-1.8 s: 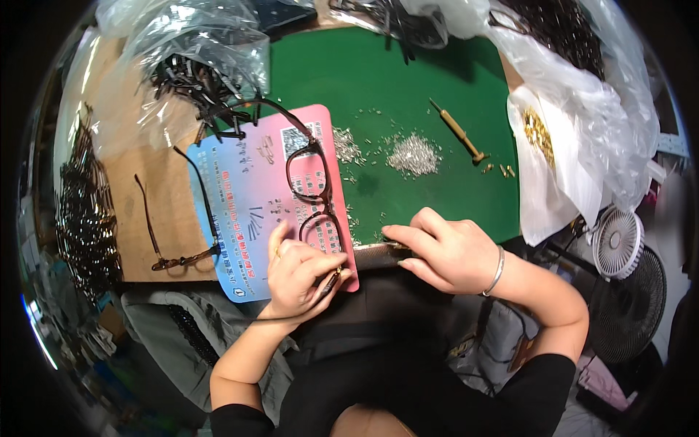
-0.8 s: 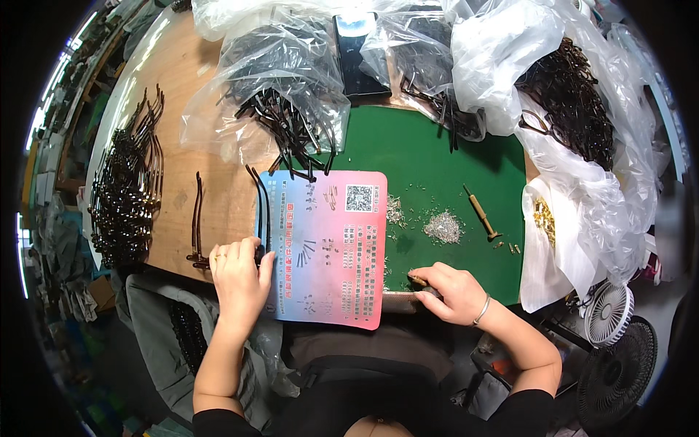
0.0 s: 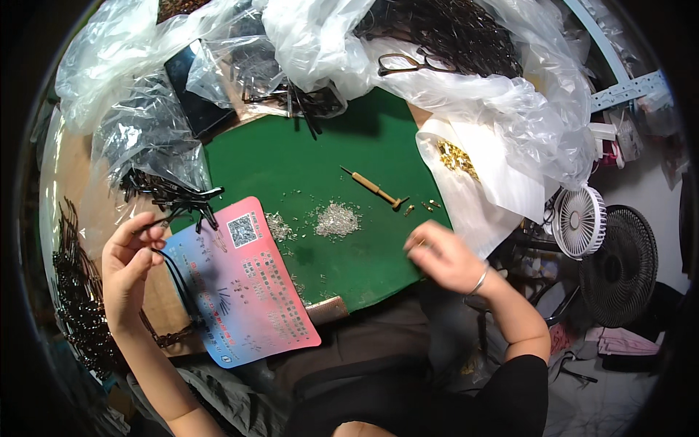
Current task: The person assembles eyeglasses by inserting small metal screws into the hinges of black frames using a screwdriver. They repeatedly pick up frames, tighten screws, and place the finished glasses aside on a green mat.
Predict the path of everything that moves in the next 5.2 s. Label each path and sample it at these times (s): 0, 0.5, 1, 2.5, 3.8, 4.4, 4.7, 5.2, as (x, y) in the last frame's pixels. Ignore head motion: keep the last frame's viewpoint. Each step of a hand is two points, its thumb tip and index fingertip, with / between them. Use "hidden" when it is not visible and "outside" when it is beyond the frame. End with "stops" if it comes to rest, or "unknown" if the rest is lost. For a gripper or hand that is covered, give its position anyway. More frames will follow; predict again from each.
brass screwdriver with blue cap: (415, 249) (445, 190) (365, 275) (368, 263) hidden (330, 302) stops
dark temple arm: (164, 221) (267, 310) (337, 316) (308, 303) (305, 301) (308, 299) stops
left hand: (139, 241)/(148, 215) (269, 315)/(274, 301) (339, 318)/(343, 299) (313, 305)/(310, 284) (311, 302)/(310, 282) (311, 297)/(307, 280) stops
right hand: (411, 254)/(408, 245) (437, 200)/(442, 196) (339, 294)/(339, 285) (365, 287)/(362, 246) (368, 276)/(348, 253) (337, 311)/(321, 292) (328, 303)/(314, 293) (323, 300)/(310, 286)

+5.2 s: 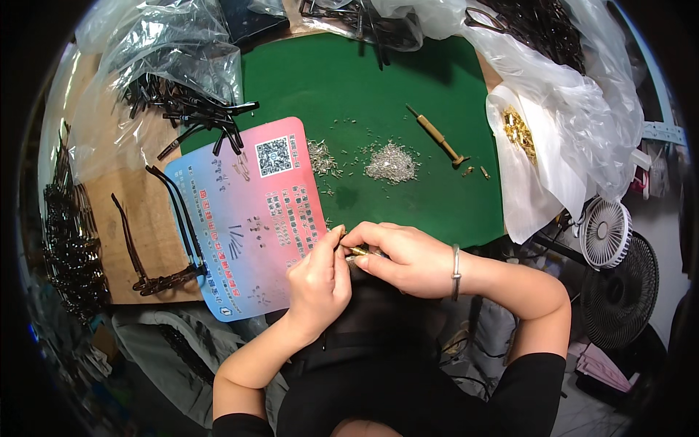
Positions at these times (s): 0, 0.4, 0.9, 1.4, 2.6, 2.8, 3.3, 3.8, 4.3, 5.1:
brass screwdriver with blue cap: (362, 252) (399, 217) (408, 223) (396, 224) (414, 191) (421, 206) (482, 169) (430, 227) (419, 226) (408, 252)
dark temple arm: (337, 249) (351, 239) (329, 40) hidden hidden hidden hidden (347, 286) (334, 286) (317, 279)
dark temple arm: hidden hidden hidden (339, 36) (267, 16) (287, 223) (343, 297) (370, 279) (361, 274) (357, 274)
left hand: (338, 247)/(340, 227) (346, 233)/(349, 220) (346, 42)/(329, 36) (359, 43)/(345, 48) outside (238, 173)/(235, 175) (349, 269)/(367, 254) (377, 275)/(383, 246) (366, 268)/(377, 247) (354, 279)/(373, 266)
right hand: (357, 256)/(341, 237) (398, 238)/(392, 206) (402, 236)/(392, 216) (400, 237)/(389, 219) (411, 196)/(409, 187) (402, 217)/(404, 193) (465, 172)/(471, 167) (392, 237)/(396, 231) (387, 242)/(388, 235) (387, 267)/(390, 259)

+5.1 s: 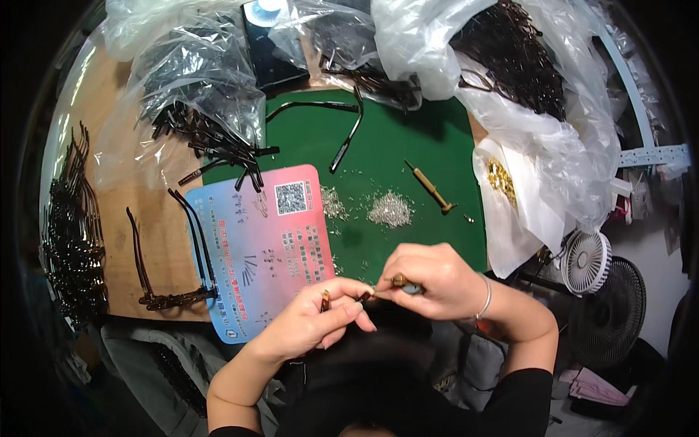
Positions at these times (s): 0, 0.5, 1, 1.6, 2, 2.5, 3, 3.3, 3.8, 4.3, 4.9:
brass screwdriver with blue cap: (404, 283) (392, 279) (397, 270) (386, 267) (394, 264) (405, 260) (416, 256) (413, 255) (412, 258) (355, 286) (352, 281)
dark temple arm: (324, 305) (323, 305) (347, 320) (324, 309) (319, 290) (317, 306) (315, 322) (313, 331) (317, 327) hidden hidden
dark temple arm: (359, 302) (356, 305) (371, 303) (342, 288) (331, 272) (331, 274) (326, 273) (323, 287) (326, 280) stops
left hand: (357, 306)/(373, 296) (356, 307)/(369, 299) (372, 309)/(387, 288) (340, 286)/(345, 265) (326, 273)/(329, 252) (328, 278)/(332, 252) (326, 275)/(330, 251) (321, 286)/(323, 264) (325, 283)/(329, 263) stops
right hand: (386, 295)/(389, 288) (373, 304)/(373, 290) (378, 291)/(378, 283) (377, 285)/(383, 236) (410, 271)/(406, 241) (408, 270)/(396, 243) (407, 271)/(392, 244) (406, 272)/(388, 244) (403, 274)/(385, 249) (361, 297)/(341, 276) (353, 287)/(339, 278)

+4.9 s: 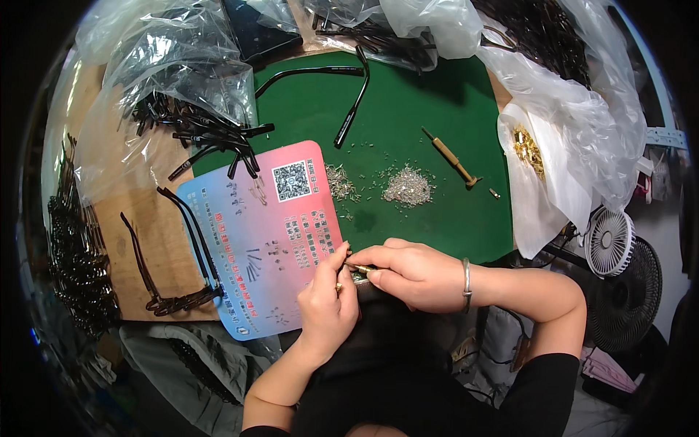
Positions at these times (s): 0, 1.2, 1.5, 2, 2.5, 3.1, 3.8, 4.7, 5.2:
brass screwdriver with blue cap: (368, 270) (411, 245) (421, 242) (436, 236) (379, 279) (375, 277) (370, 270) (447, 208) (562, 76)
dark eyeglass front frame: (510, 44) (510, 44) (510, 44) (510, 44) (510, 44) (510, 44) (510, 44) (510, 44) (560, 81)
dark temple arm: hidden hidden hidden hidden hidden hidden hidden (325, 334) (269, 349)
dark temple arm: (342, 265) (339, 276) (349, 273) (348, 275) (347, 270) (350, 266) (349, 262) (342, 286) (272, 261)
left hand: (343, 267)/(343, 245) (340, 276)/(342, 256) (351, 275)/(355, 254) (349, 280)/(355, 259) (352, 275)/(350, 255) (350, 273)/(349, 250) (350, 269)/(350, 247) (300, 273)/(302, 235) (304, 263)/(309, 262)
right hand: (370, 278)/(354, 265) (415, 262)/(411, 218) (427, 249)/(418, 218) (425, 248)/(411, 216) (392, 291)/(367, 273) (379, 280)/(357, 258) (366, 271)/(350, 249) (429, 221)/(430, 211) (549, 77)/(555, 73)

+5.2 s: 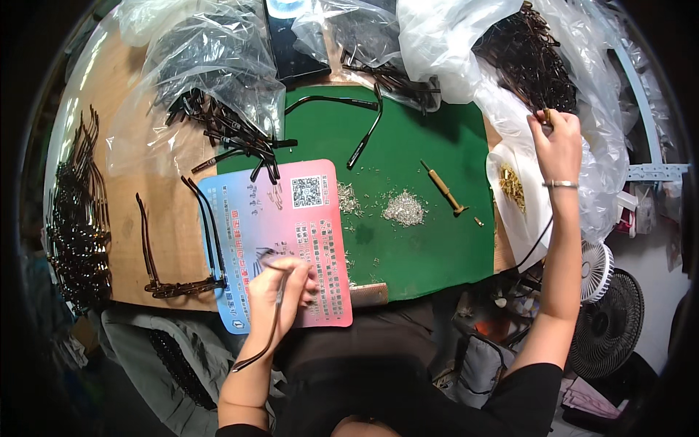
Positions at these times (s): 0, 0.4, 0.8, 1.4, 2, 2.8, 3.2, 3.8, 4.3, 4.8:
brass screwdriver with blue cap: (545, 118) (381, 309) (382, 297) (358, 274) (404, 249) (393, 251) (392, 249) (373, 277) (366, 269) (363, 266)
dark eyeglass front frame: (543, 122) (351, 309) (343, 312) (341, 318) (335, 319) stops
dark temple arm: (262, 344) (296, 325) (309, 321) (317, 320) (325, 333) (323, 332) (321, 336) stops
dark temple arm: (275, 262) (257, 286) (257, 288) (276, 295) (302, 302) (296, 307) (290, 301) (279, 285) (280, 277) (282, 266)
left hand: (304, 267)/(309, 268) (298, 265)/(296, 259) (305, 268)/(305, 264) (317, 268)/(317, 263) (325, 272)/(330, 265) (324, 273)/(331, 266) (328, 275)/(330, 264) (325, 270)/(329, 266) (322, 268)/(326, 264) (327, 267)/(329, 259)
right hand: (533, 118)/(539, 115) (367, 323)/(371, 312) (365, 312)/(370, 297) (366, 285)/(371, 272) (400, 267)/(398, 232) (385, 265)/(367, 238) (384, 264)/(359, 239) (365, 295)/(340, 276) (366, 284)/(339, 262) (360, 282)/(343, 261)

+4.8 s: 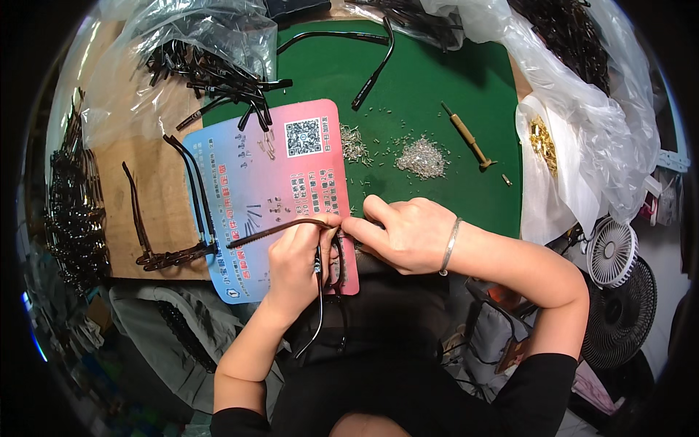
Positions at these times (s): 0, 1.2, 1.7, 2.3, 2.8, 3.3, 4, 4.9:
brass screwdriver with blue cap: (374, 226) (409, 213) (413, 246) (414, 239) (389, 257) (375, 250) (393, 248) (403, 228)
dark eyeglass front frame: (337, 291) (323, 225) (312, 211) (312, 209) (320, 206) (316, 205) (277, 282) hidden
dark temple arm: (320, 306) (272, 332) (313, 341) (308, 320) (321, 336) (306, 328) (323, 196) hidden
dark temple arm: (280, 227) (277, 186) (230, 165) (235, 154) (245, 159) (241, 149) (279, 181) (135, 212)
left hand: (331, 227)/(334, 218) (316, 279)/(323, 270) (338, 281)/(341, 274) (340, 273)/(337, 270) (339, 268)/(338, 265) (344, 269)/(330, 269) (342, 332)/(319, 329) (192, 143)/(190, 139)
right hand: (370, 244)/(351, 220) (399, 230)/(378, 199) (409, 253)/(388, 224) (401, 257)/(380, 236) (385, 277)/(356, 263) (374, 271)/(347, 252) (396, 259)/(383, 231) (402, 243)/(397, 222)

